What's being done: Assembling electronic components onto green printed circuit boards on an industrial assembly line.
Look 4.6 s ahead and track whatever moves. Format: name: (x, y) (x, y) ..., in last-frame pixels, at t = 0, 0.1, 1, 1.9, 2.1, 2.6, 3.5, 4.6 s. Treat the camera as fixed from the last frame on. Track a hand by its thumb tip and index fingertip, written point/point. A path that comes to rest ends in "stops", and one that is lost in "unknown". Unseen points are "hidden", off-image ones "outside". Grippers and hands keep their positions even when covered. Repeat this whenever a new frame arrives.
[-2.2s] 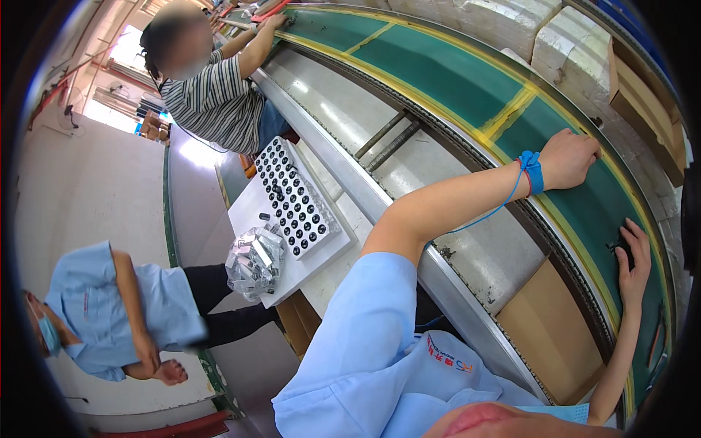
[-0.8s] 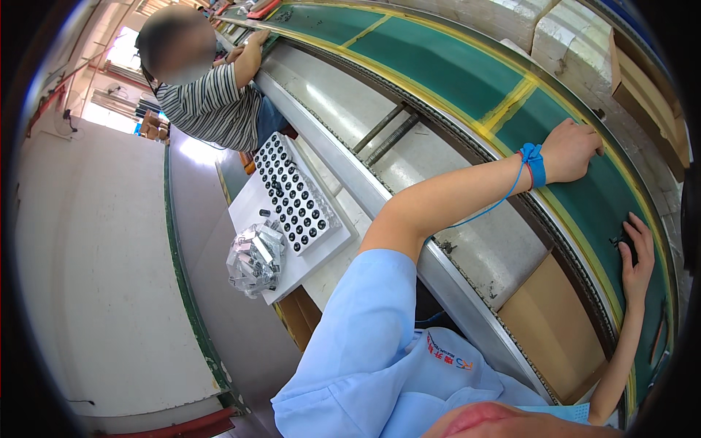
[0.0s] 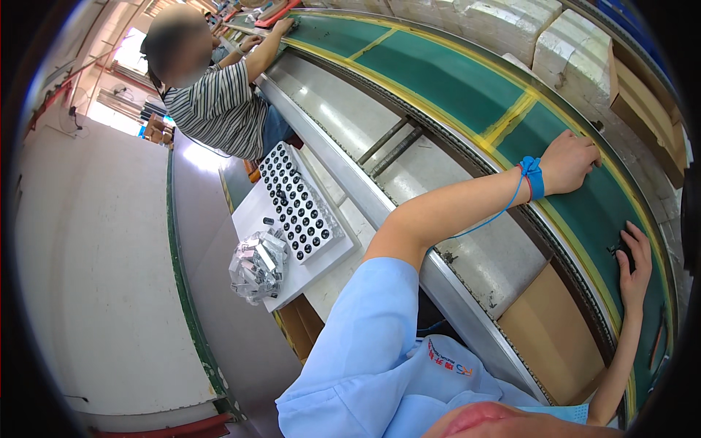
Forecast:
left hand: (589, 171)/(594, 168) (590, 173)/(595, 170) (579, 164)/(588, 161) (582, 167)/(586, 164) (583, 170)/(586, 165) (587, 171)/(590, 170) (590, 168)/(594, 168) (559, 146)/(566, 145)

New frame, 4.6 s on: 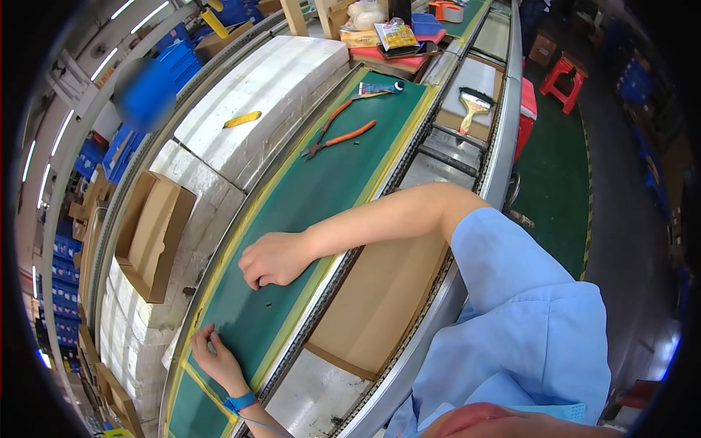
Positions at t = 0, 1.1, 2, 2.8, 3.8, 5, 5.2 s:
left hand: (213, 336)/(210, 330) (221, 312)/(223, 306) (221, 310)/(223, 303) (221, 308)/(222, 301) (222, 307)/(222, 301) (172, 378)/(169, 371) (182, 435)/(179, 429)
right hand: (266, 287)/(263, 287) (267, 240)/(264, 241) (269, 241)/(265, 241) (268, 239)/(265, 239) (269, 239)/(265, 239) (265, 199)/(274, 192) (273, 193)/(282, 185)

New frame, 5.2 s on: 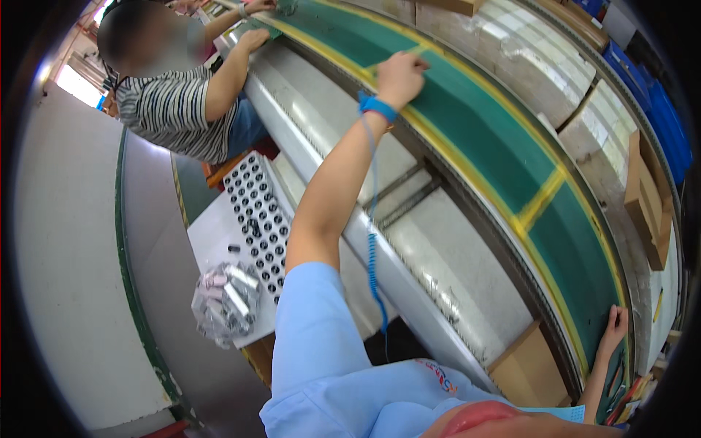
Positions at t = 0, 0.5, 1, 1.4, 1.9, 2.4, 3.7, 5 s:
left hand: (420, 68)/(427, 67) (332, 40)/(333, 37) (343, 42)/(345, 40) (342, 29)/(333, 24) (523, 244)/(556, 210) (509, 338)/(506, 325) (510, 321)/(507, 312) (519, 317)/(512, 304)

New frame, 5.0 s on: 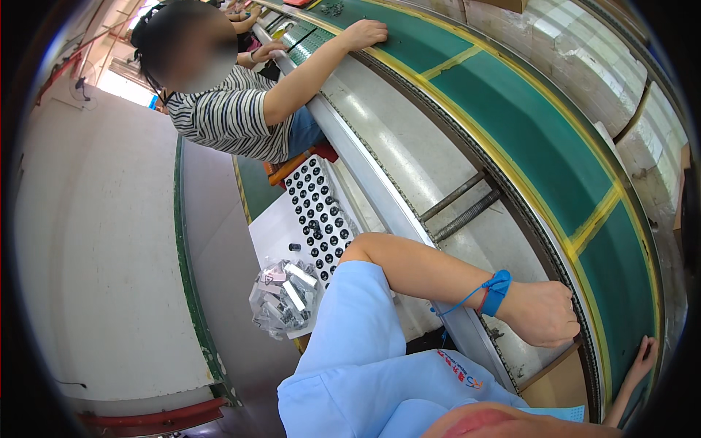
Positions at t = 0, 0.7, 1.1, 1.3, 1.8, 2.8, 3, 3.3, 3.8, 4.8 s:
bunch of small black electronic components: hidden hidden hidden hidden hidden (646, 337) (636, 334) hidden hidden (634, 351)
left hand: (557, 342)/(553, 329) (555, 348)/(550, 330) (556, 346)/(553, 325) (558, 345)/(554, 324) (569, 349)/(567, 332) (575, 392)/(574, 390) (581, 364)/(581, 363) (571, 384)/(572, 381) (574, 375)/(575, 370) (570, 381)/(570, 368)
right hand: (646, 340)/(645, 346) (646, 339)/(644, 346) (648, 334)/(646, 343) (648, 332)/(646, 342) (650, 329)/(647, 340) (647, 326)/(648, 329) (643, 333)/(645, 329) (629, 362)/(634, 351) (636, 353)/(641, 346) (639, 354)/(639, 352)

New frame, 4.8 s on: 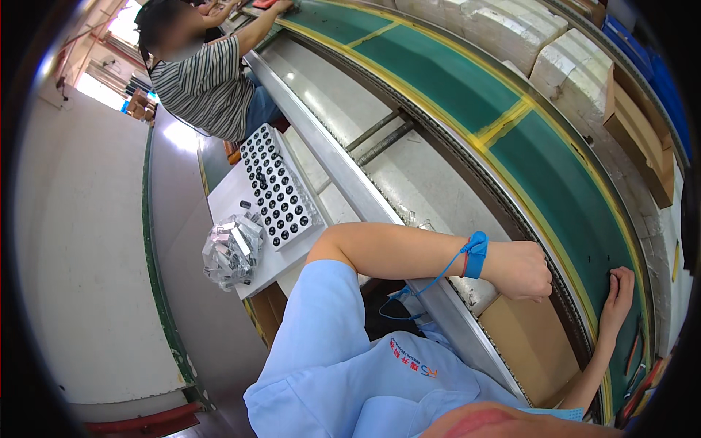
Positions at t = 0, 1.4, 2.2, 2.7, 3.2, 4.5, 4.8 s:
left hand: (534, 304)/(528, 289) (525, 289)/(518, 275) (512, 280)/(510, 270) (503, 275)/(503, 272) (499, 271)/(502, 271) stops

